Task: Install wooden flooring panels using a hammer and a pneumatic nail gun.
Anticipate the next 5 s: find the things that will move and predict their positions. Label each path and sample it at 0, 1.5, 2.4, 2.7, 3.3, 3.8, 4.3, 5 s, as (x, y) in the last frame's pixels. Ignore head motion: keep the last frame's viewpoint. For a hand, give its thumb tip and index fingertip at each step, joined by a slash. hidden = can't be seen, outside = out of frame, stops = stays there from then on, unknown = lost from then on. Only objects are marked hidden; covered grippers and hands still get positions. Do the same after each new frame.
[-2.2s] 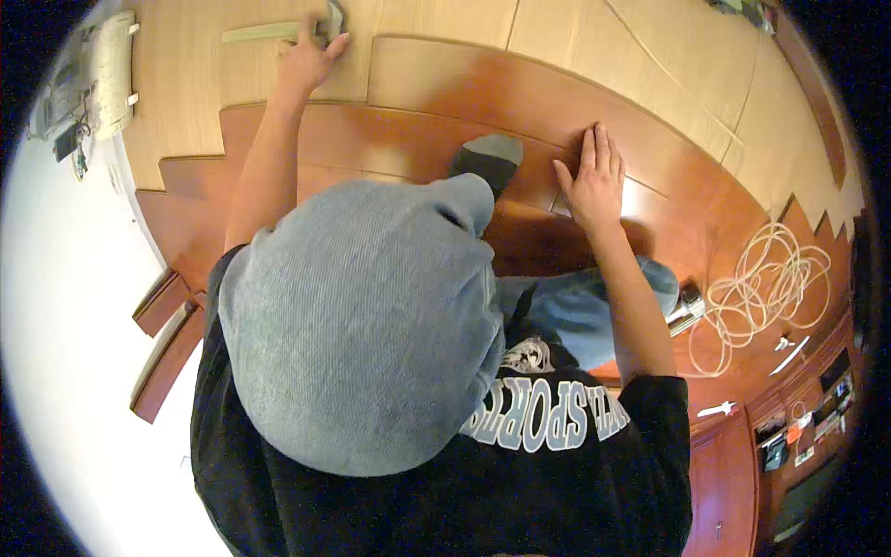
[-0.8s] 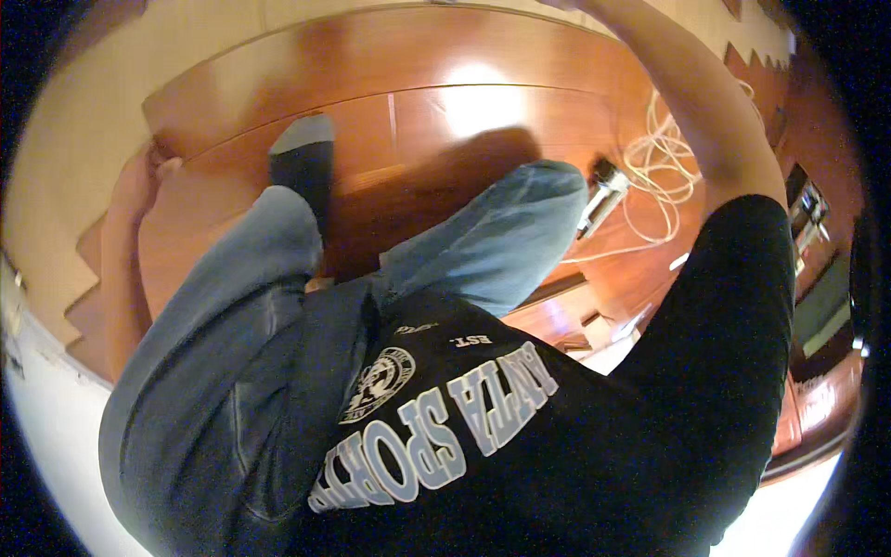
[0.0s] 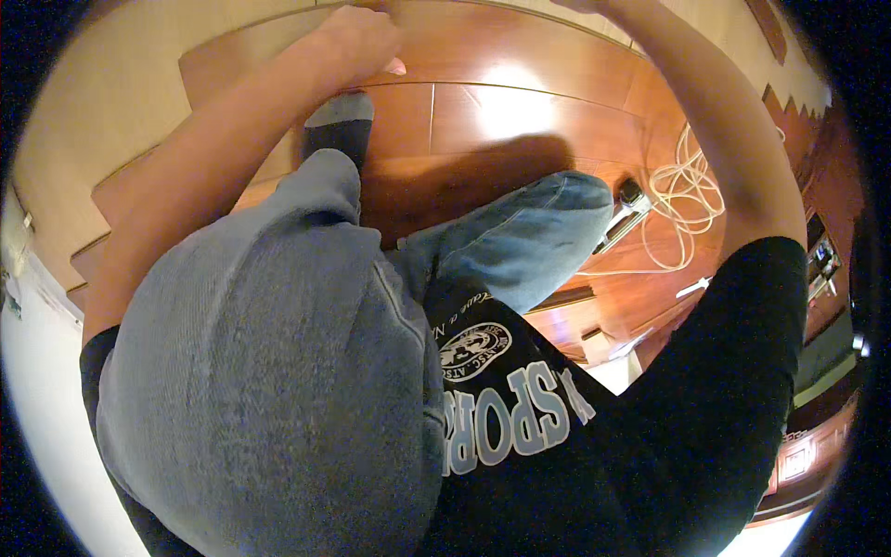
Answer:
claw hammer with pale green handle: hidden hidden outside outside (559, 108) (653, 29) (659, 35) (612, 0)
left hand: (402, 71)/(365, 55) (412, 72)/(374, 57) (420, 86)/(382, 68) (407, 90)/(382, 81) (374, 86)/(356, 73) (363, 86)/(333, 82) (367, 90)/(335, 85) (313, 105)/(293, 108)
right hand: outside outside outside outside (563, 133)/(561, 115) (700, 50)/(694, 37) (696, 52)/(687, 38) (605, 13)/outside

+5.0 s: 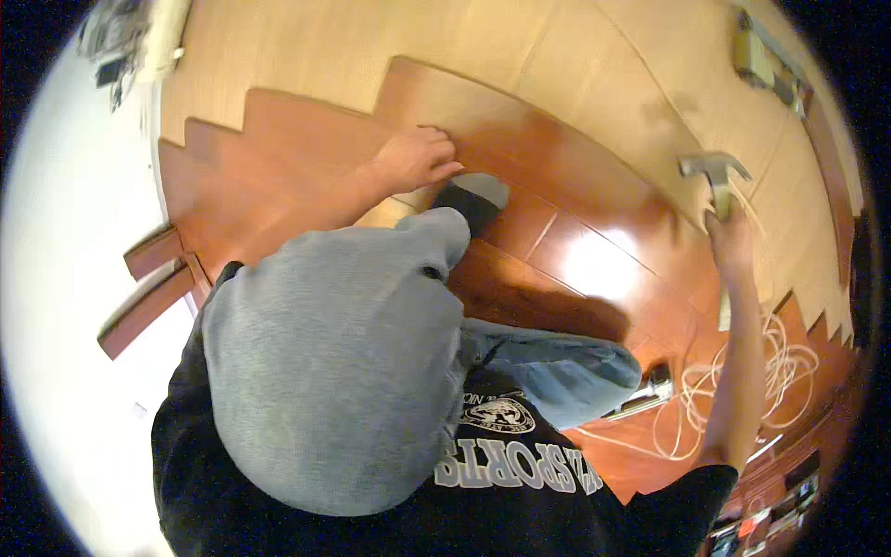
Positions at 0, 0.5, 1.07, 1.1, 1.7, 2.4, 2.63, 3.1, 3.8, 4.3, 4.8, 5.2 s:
claw hammer with pale green handle: (720, 195) (498, 21) outside outside (438, 29) (277, 97) (298, 108) (310, 94) (319, 91) (593, 53) (682, 136) (572, 32)
left hand: (459, 165)/(442, 157) outside outside outside (351, 88)/(357, 80) (279, 105)/(288, 103) (302, 118)/(298, 128) (313, 109)/(306, 112) (319, 109)/(310, 105) (567, 53)/(576, 33) (655, 127)/(668, 110) (554, 36)/(557, 10)
right hand: (710, 204)/(719, 184) (534, 57)/(550, 39) (531, 24)/(549, 7) (521, 15)/outside (474, 51)/(481, 27) (670, 224)/(674, 215) (723, 264)/(729, 258) (713, 253)/(718, 240) (626, 240)/(652, 221) stops

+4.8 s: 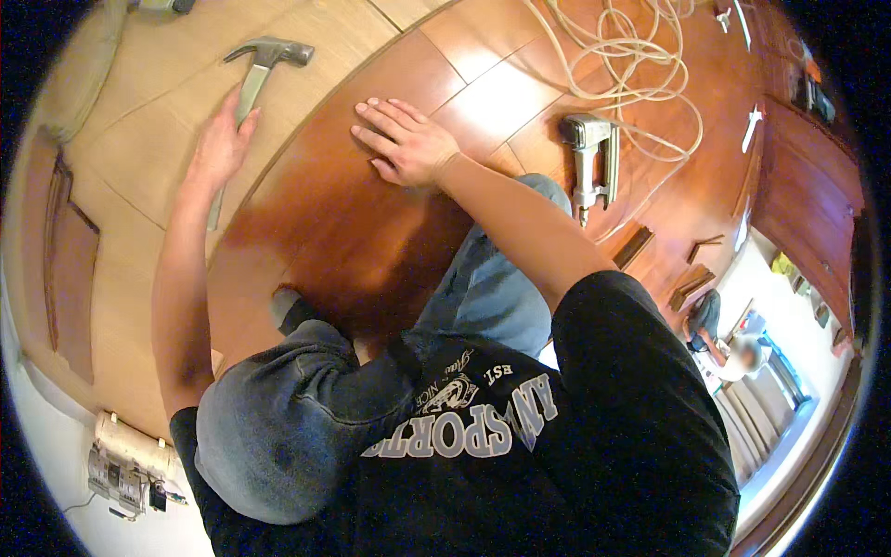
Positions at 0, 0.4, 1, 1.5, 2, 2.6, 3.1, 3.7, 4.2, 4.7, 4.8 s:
claw hammer with pale green handle: (248, 97) (167, 195) (165, 324) (166, 331) (137, 316) stops
silver pneumatic nail gun: (590, 156) (590, 156) (590, 156) (595, 145) (270, 289) (167, 356) (174, 333) (204, 273) (250, 187) (314, 102) (320, 94)
left hand: (254, 110)/(243, 86) (173, 204)/(156, 191) (193, 328)/(180, 325) (199, 315)/(197, 316) (173, 314)/(173, 312) (182, 312)/(178, 309) (184, 311)/(182, 307) (212, 279)/(212, 269) (223, 245)/(215, 228) (250, 203)/(245, 181) (248, 204)/(246, 183)
right hand: (376, 160)/(357, 129) (374, 160)/(354, 128) (515, 104)/(521, 73) (597, 159)/(612, 132) (325, 297)/(329, 231) (191, 368)/(188, 334) (199, 353)/(202, 321) (229, 304)/(237, 263) (278, 223)/(287, 183) (355, 120)/(352, 98) (361, 118)/(359, 98)

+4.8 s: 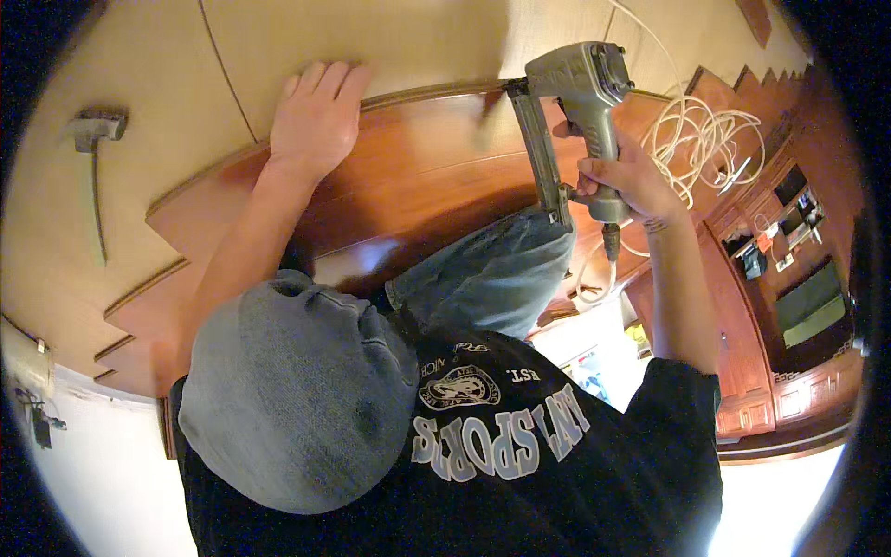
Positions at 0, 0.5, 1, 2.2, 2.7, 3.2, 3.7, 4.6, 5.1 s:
silver pneumatic nail gun: (576, 123) (612, 119) (671, 141) (590, 284) (527, 269) (535, 259) (557, 288) (584, 274) (584, 274)
tangled cream air hose: (703, 146) (703, 146) (703, 146) (703, 146) (703, 146) (703, 146) (703, 146) (725, 164) (729, 136)
left hand: (349, 94)/(365, 70) (333, 94)/(346, 71) (331, 96)/(345, 71) (321, 80)/(327, 65) (230, 164)/(221, 138) (346, 185)/(347, 151) (525, 223)/(526, 209) outside outside
right hand: (580, 167)/(567, 129) (618, 157)/(603, 121) (667, 163)/(661, 133) (580, 288)/(588, 263) (512, 252)/(532, 253) (525, 238)/(527, 241) (555, 246)/(564, 248) (684, 152)/(672, 140) (651, 84)/(658, 81)

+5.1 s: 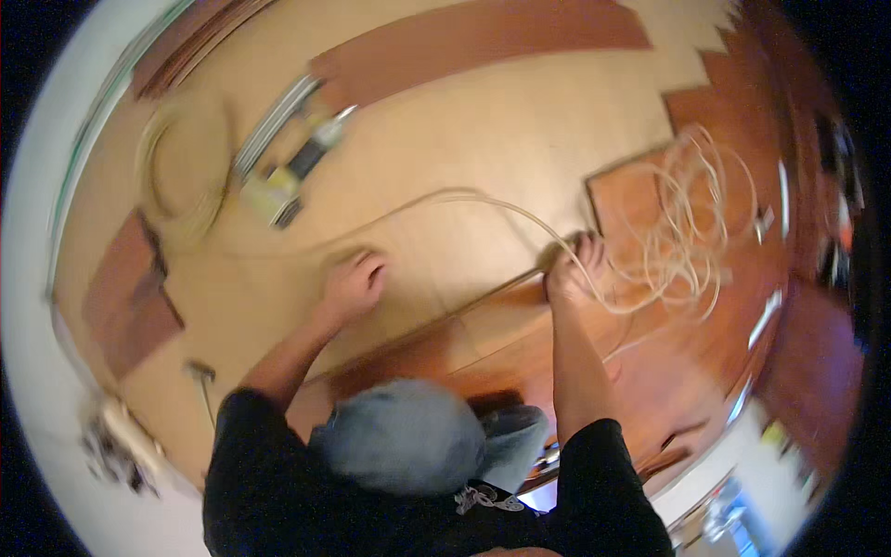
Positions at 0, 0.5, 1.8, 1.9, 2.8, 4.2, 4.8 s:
reddish-brown flooring plank: (139, 331) (139, 331) (155, 347) (167, 386) (397, 301) (419, 292) (293, 353)
tangled cream air hose: (682, 230) (685, 247) (711, 253) (692, 242) (669, 271) stops
left hand: (385, 273)/(388, 263) (397, 280)/(401, 271) (213, 298)/(223, 288) (284, 282)/(297, 277) (283, 369)/(279, 372) (312, 315)/(313, 334) (210, 391)/(210, 374)
right hand: (571, 247)/(584, 234) (582, 238)/(596, 228) (600, 246)/(610, 235) (584, 242)/(605, 233) (634, 280)/(622, 247) (617, 365)/(614, 354) (526, 287)/(528, 261)

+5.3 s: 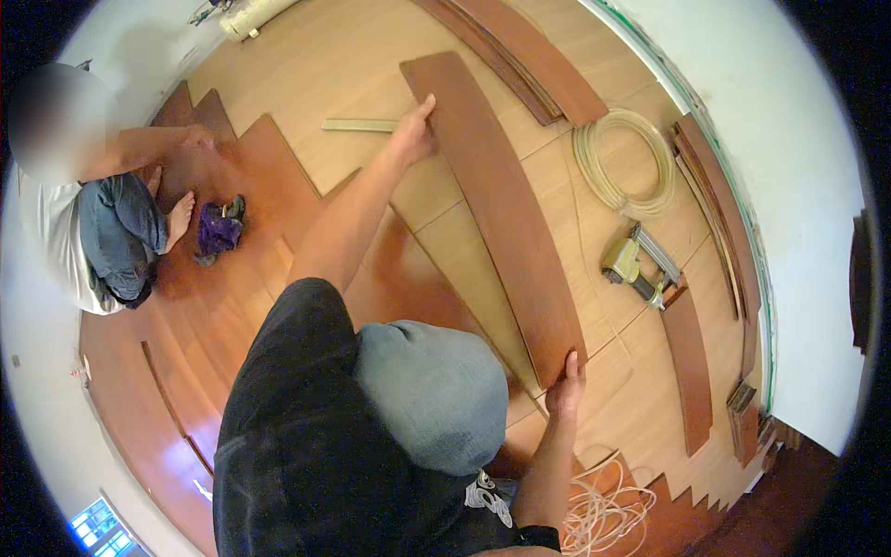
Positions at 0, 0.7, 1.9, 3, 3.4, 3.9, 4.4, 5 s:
claw hammer with pale green handle: (362, 125) (362, 125) (362, 125) (362, 125) (362, 125) (362, 125) (362, 120) (601, 356)
reddish-brown flooring plank: (512, 216) (449, 78) stops
reddish-brown flooring plank: (536, 53) (536, 53) (468, 86) (553, 364) (551, 371) (544, 362) (544, 362) (536, 364)
left hand: (431, 96)/(447, 102) (428, 144)/(411, 123) (373, 164)/(364, 162) (546, 299)/(530, 276) (521, 261)/(521, 247) (466, 230)/(459, 215) (414, 135)/(406, 111) (473, 270)/(464, 252)
right hand: (579, 353)/(571, 341) (562, 192)/(570, 185) (559, 483)/(563, 478) (540, 501)/(544, 497) (543, 506)/(547, 501) (539, 498)/(544, 494) (549, 405)/(554, 394) (602, 370)/(612, 358)

